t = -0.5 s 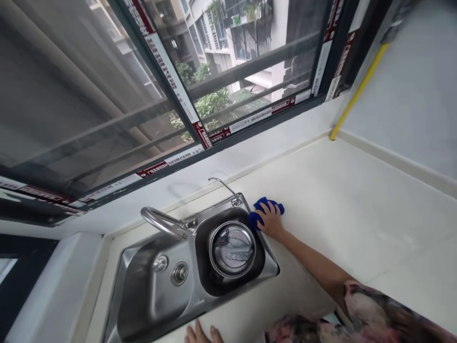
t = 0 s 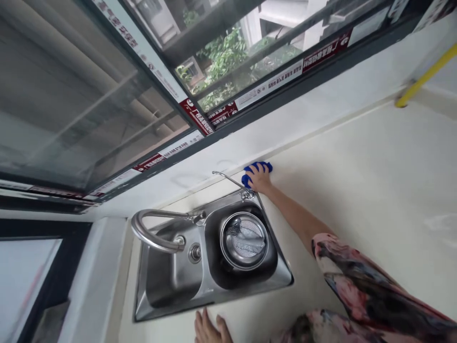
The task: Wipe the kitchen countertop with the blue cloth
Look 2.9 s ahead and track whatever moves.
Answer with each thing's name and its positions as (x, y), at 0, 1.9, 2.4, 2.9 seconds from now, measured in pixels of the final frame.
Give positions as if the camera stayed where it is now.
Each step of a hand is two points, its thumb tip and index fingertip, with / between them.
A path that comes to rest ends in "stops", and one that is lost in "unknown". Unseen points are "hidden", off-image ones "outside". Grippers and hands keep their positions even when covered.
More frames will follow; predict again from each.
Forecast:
blue cloth: (256, 172) (227, 191) (251, 178) (331, 181)
right hand: (249, 180)/(246, 173) (227, 192)/(220, 187) (252, 178)/(246, 173) (328, 183)/(330, 172)

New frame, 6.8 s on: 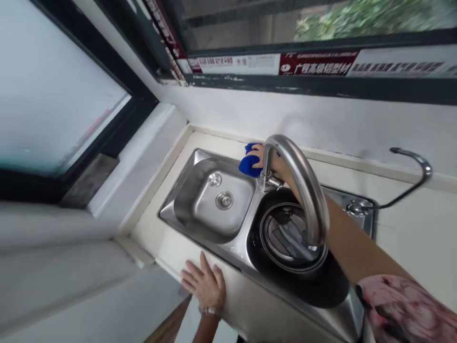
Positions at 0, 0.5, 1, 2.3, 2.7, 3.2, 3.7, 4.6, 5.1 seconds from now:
blue cloth: hidden hidden (323, 189) (380, 290) (400, 198) (393, 199) (384, 227) (395, 229) (410, 201)
left hand: (212, 266)/(200, 255) (215, 264)/(202, 253) (216, 260)/(203, 248) (220, 262)/(206, 248) (219, 260)/(204, 247) (219, 259)/(204, 247) (219, 261)/(206, 248) (215, 257)/(204, 246) (213, 255)/(200, 243)

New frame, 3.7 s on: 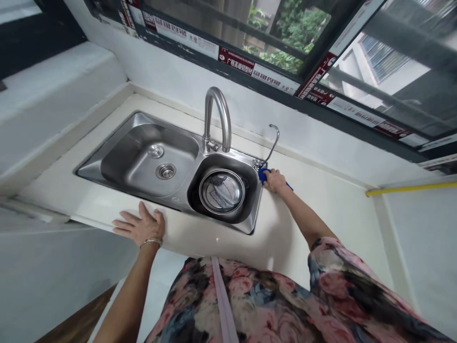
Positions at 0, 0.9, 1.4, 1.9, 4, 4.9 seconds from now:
blue cloth: (267, 176) (271, 177) (278, 163) (275, 174) (277, 166) (273, 199)
left hand: (156, 210)/(141, 204) (152, 208)/(139, 202) (150, 206)/(134, 202) (149, 206)/(133, 199) unknown
right hand: (264, 182)/(264, 174) (270, 180)/(270, 172) (269, 161)/(270, 151) (261, 174)/(259, 168) (265, 160)/(264, 153) (258, 194)/(258, 188)

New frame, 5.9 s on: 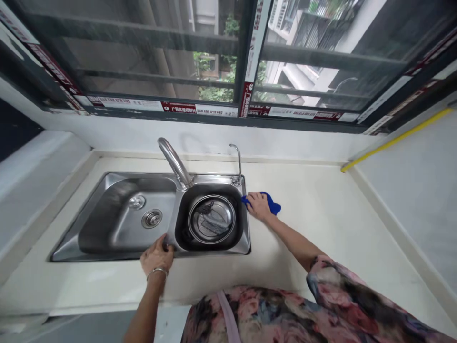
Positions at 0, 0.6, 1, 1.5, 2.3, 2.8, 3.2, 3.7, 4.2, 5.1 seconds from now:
blue cloth: (264, 203) (273, 250) (260, 193) (256, 177) (295, 259) (340, 232) (288, 204) (265, 239) (282, 218) (317, 210)
right hand: (248, 204)/(246, 200) (258, 243)/(255, 239) (250, 183)/(250, 181) (244, 170)/(245, 169) (283, 250)/(280, 241) (336, 217)/(336, 218) (273, 196)/(275, 190) (253, 235)/(249, 227) (298, 211)/(293, 204) (333, 188)/(329, 182)

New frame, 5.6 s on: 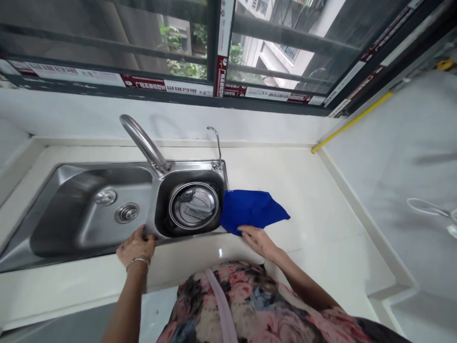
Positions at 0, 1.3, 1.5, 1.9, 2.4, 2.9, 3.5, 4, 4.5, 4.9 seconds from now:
blue cloth: (251, 210) (245, 158) (234, 158) (240, 194) (257, 239) (235, 176) (232, 169) (235, 203) (254, 236) (240, 187)
left hand: (149, 234)/(142, 227) (142, 242)/(134, 236) (143, 242)/(136, 234) (146, 237)/(139, 230) stops
right hand: (243, 234)/(238, 230) (238, 160)/(242, 151) (229, 163)/(224, 155) (238, 202)/(227, 194) (261, 252)/(245, 236) (232, 180)/(227, 170) (226, 176)/(221, 171) (232, 209)/(225, 207) (260, 247)/(244, 238) (236, 192)/(231, 181)

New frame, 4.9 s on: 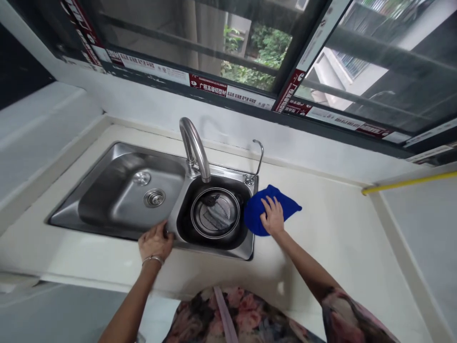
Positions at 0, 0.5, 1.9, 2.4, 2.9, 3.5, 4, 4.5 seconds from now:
blue cloth: (270, 209) (266, 190) (336, 298) (270, 270) (332, 285) (303, 218) (280, 257) (356, 272)
right hand: (264, 213)/(261, 200) (255, 191)/(256, 182) (320, 284)/(329, 276) (260, 275)/(262, 256) (319, 275)/(327, 268) (289, 212)/(296, 204) (275, 269)/(270, 251) (344, 264)/(352, 260)

